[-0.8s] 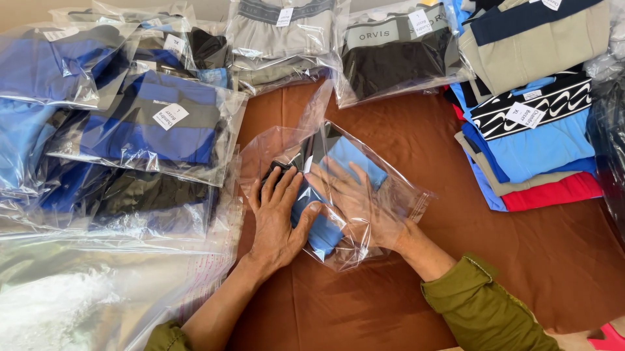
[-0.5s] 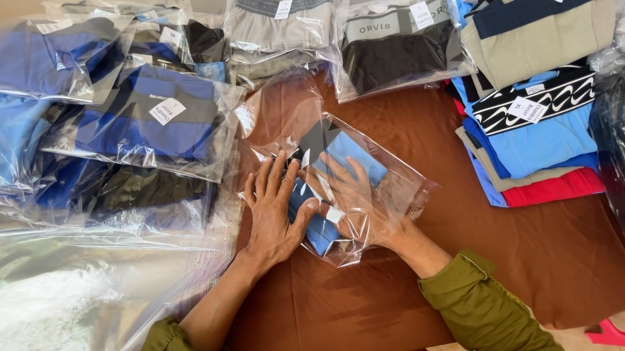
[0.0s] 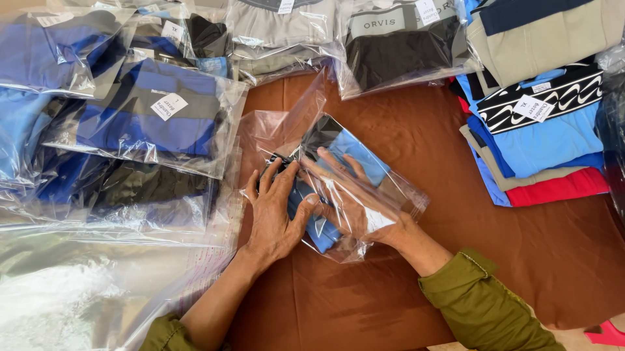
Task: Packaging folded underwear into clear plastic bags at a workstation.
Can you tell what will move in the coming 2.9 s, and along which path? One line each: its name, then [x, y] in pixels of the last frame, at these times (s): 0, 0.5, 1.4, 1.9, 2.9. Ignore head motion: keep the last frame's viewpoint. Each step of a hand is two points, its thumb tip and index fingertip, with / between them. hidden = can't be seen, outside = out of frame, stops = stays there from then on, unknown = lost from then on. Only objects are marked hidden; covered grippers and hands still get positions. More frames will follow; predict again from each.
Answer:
light blue folded underwear with black waistband: [330, 181] [329, 181] [324, 173] [314, 169] [310, 170]
clear plastic bag: [342, 189] [341, 190] [339, 192] [336, 176] [335, 188]
left hand: [318, 198]/[299, 164] [316, 196]/[301, 161] [348, 233]/[320, 170] [350, 238]/[365, 206] [367, 265]/[389, 241]
right hand: [308, 207]/[300, 175] [311, 204]/[304, 171] [344, 238]/[321, 181] [336, 212]/[319, 173] [330, 195]/[312, 166]

